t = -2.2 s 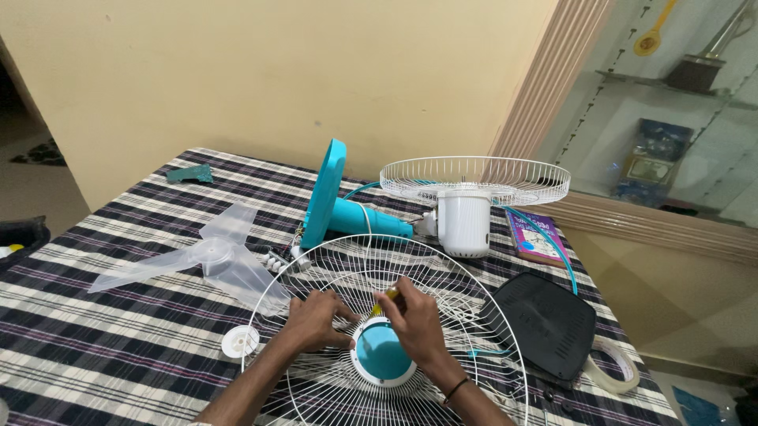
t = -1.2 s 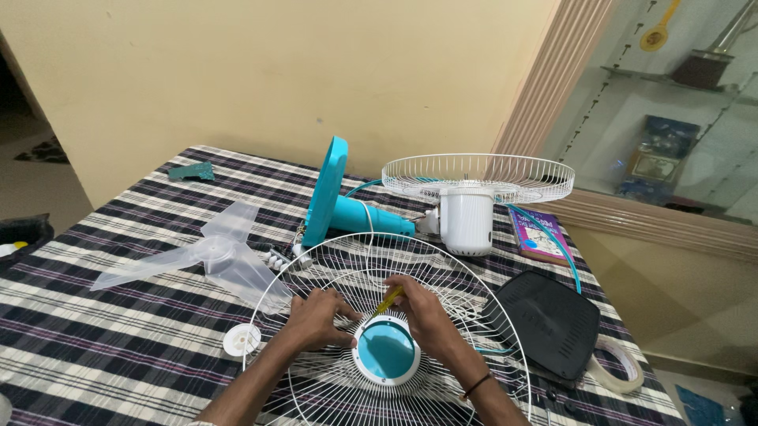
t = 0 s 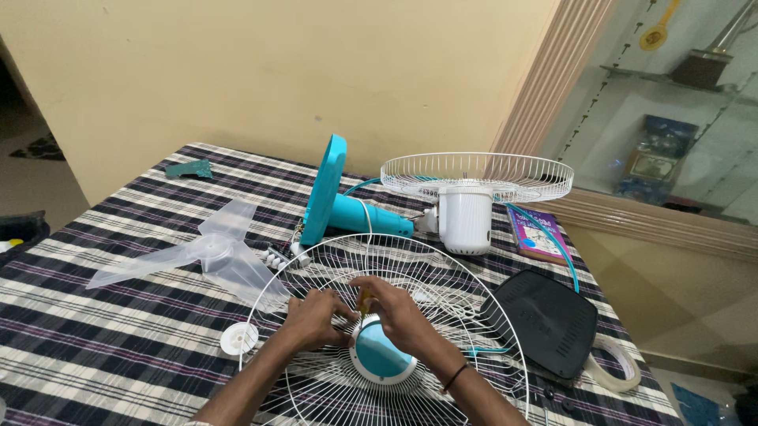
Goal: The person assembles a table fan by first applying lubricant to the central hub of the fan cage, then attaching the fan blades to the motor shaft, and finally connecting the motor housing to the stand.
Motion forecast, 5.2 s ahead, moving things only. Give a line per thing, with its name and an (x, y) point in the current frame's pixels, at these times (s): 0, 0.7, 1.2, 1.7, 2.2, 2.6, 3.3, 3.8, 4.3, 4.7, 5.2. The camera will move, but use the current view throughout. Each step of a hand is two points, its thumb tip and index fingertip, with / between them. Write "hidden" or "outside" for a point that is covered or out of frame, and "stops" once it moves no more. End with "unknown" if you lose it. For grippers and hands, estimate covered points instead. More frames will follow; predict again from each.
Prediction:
yellow-handled screwdriver: (364, 308) (379, 305) (384, 302) (381, 302) (381, 302) (380, 302) (367, 302) (377, 302) (374, 301) (362, 308) (369, 304)
right hand: (370, 307)/(348, 283) (378, 290)/(382, 294) (386, 295)/(386, 282) (389, 298)/(380, 276) (387, 300)/(380, 276) (386, 300)/(379, 276) (359, 301)/(367, 294) (362, 299)/(382, 298) (366, 307)/(368, 266) (362, 315)/(356, 290) (358, 308)/(372, 294)

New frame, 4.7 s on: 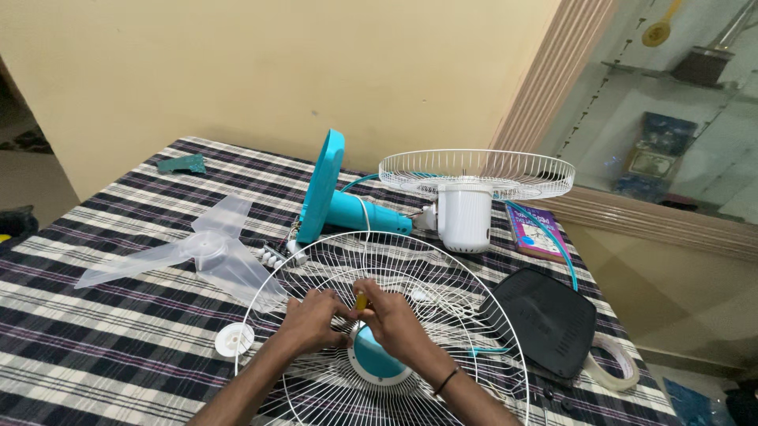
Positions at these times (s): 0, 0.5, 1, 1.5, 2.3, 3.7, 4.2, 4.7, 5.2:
yellow-handled screwdriver: (360, 305) (367, 301) (394, 289) (383, 293) (374, 296) (383, 300) (387, 291) (385, 297) (381, 296)
right hand: (359, 312)/(353, 287) (355, 306)/(370, 291) (387, 291)/(395, 273) (382, 301)/(383, 272) (369, 305)/(366, 273) (372, 299)/(386, 284) (380, 296)/(381, 273) (381, 305)/(378, 284) (376, 303)/(376, 281)

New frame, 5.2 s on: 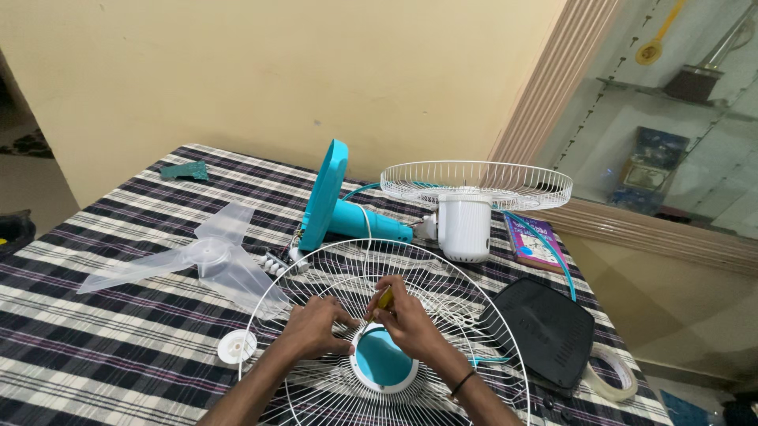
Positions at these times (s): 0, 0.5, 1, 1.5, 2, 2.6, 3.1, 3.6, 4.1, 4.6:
yellow-handled screwdriver: (381, 304) (369, 306) (372, 300) (375, 303) (368, 303) (370, 301) (380, 293) (444, 298) (436, 307) (433, 311)
left hand: (352, 357)/(354, 330) (349, 359)/(351, 328) (351, 357)/(351, 328) (352, 356)/(351, 328) (348, 356)/(350, 328) (351, 356)/(350, 328) (350, 355)/(351, 329) (357, 368)/(357, 323) (403, 372)/(393, 328) (402, 382)/(392, 329)
right hand: (377, 311)/(377, 289) (363, 313)/(367, 291) (368, 308)/(371, 291) (360, 308)/(374, 290) (358, 311)/(366, 290) (356, 302)/(374, 285) (367, 296)/(379, 293) (436, 303)/(445, 280) (431, 312)/(433, 291) (428, 316)/(430, 295)

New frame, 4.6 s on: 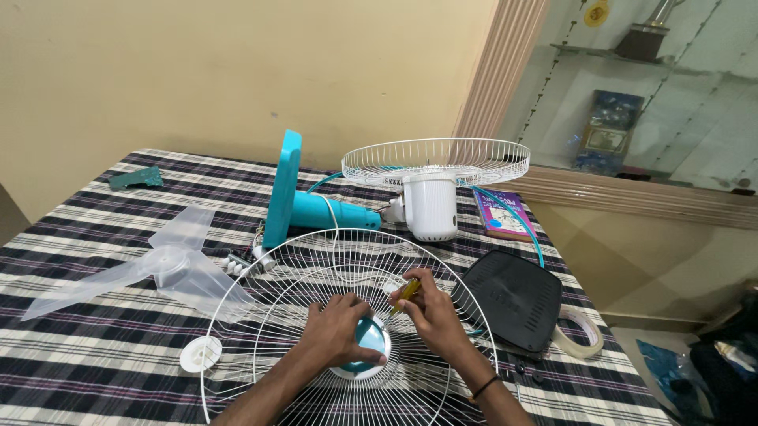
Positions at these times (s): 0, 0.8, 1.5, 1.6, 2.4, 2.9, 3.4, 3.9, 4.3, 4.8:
yellow-handled screwdriver: (405, 295) (382, 296) (397, 293) (402, 292) (403, 295) (399, 293) (385, 293) (384, 295) (381, 301) (378, 306)
right hand: (400, 300)/(401, 279) (379, 305)/(381, 282) (388, 294)/(404, 288) (391, 292)/(405, 284) (400, 300)/(397, 272) (395, 298)/(395, 278) (377, 302)/(381, 281) (376, 302)/(386, 283) (375, 305)/(371, 280) (375, 305)/(372, 287)

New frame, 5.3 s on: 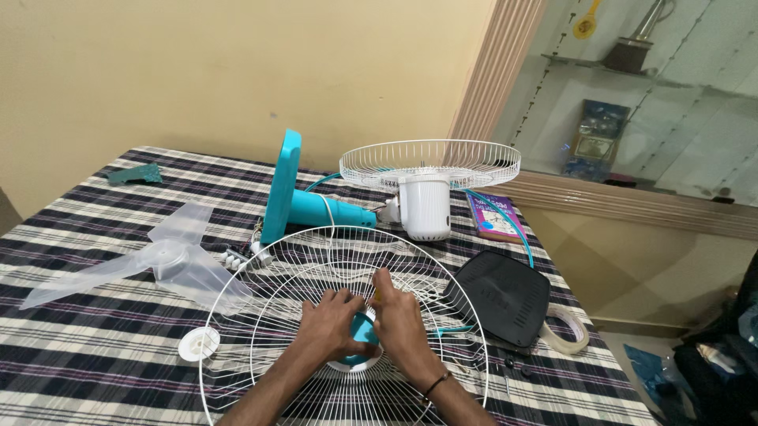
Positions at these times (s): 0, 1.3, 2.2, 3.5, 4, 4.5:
yellow-handled screwdriver: (377, 296) (450, 297) (458, 311) (449, 321) stops
white wire fan cage with teal hub: (351, 338) (354, 335) (352, 337) (317, 315) (323, 315) (313, 312)
left hand: (374, 361)/(361, 308) (329, 320)/(323, 280) (219, 302)/(231, 298) (172, 302)/(186, 292) (177, 300)/(194, 293) (163, 298)/(180, 289)
right hand: (378, 301)/(376, 282) (429, 283)/(447, 266) (428, 288)/(439, 279) (451, 303)/(456, 310) (462, 278)/(457, 302) (432, 295)/(425, 284)

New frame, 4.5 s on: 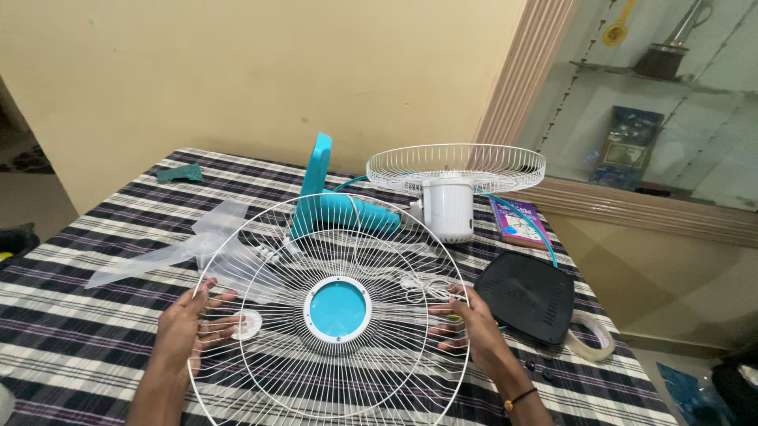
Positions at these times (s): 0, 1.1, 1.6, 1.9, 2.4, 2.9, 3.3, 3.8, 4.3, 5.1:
white wire fan cage with teal hub: (338, 309) (339, 277) (310, 273) (264, 267) (198, 257) (198, 260) (193, 259) (188, 255) (171, 262) (171, 262)
translucent three-blade fan propeller: (208, 245) (220, 246) (205, 243) (168, 242) outside outside (22, 239) (107, 232) (167, 219) (261, 212)
round white plastic locking cap: (245, 324) (245, 324) (245, 324) (245, 324) (245, 324) (245, 324) (245, 324) (245, 324) (257, 306) (346, 294)
left hand: (202, 289)/(217, 282) (246, 272)/(209, 251) (207, 265)/(195, 257) (162, 275)/(158, 266) outside outside (40, 277)/(23, 251) (110, 270)/(98, 242) (172, 253)/(161, 227) (258, 255)/(252, 227)
right hand: (453, 297)/(447, 287) (460, 300)/(454, 285) (429, 290)/(425, 276) (386, 277)/(384, 261) (322, 262)/(317, 260) (303, 259)/(301, 260) (292, 256)/(294, 254) (291, 246)/(290, 250) (270, 326)/(277, 297) (357, 311)/(359, 303)

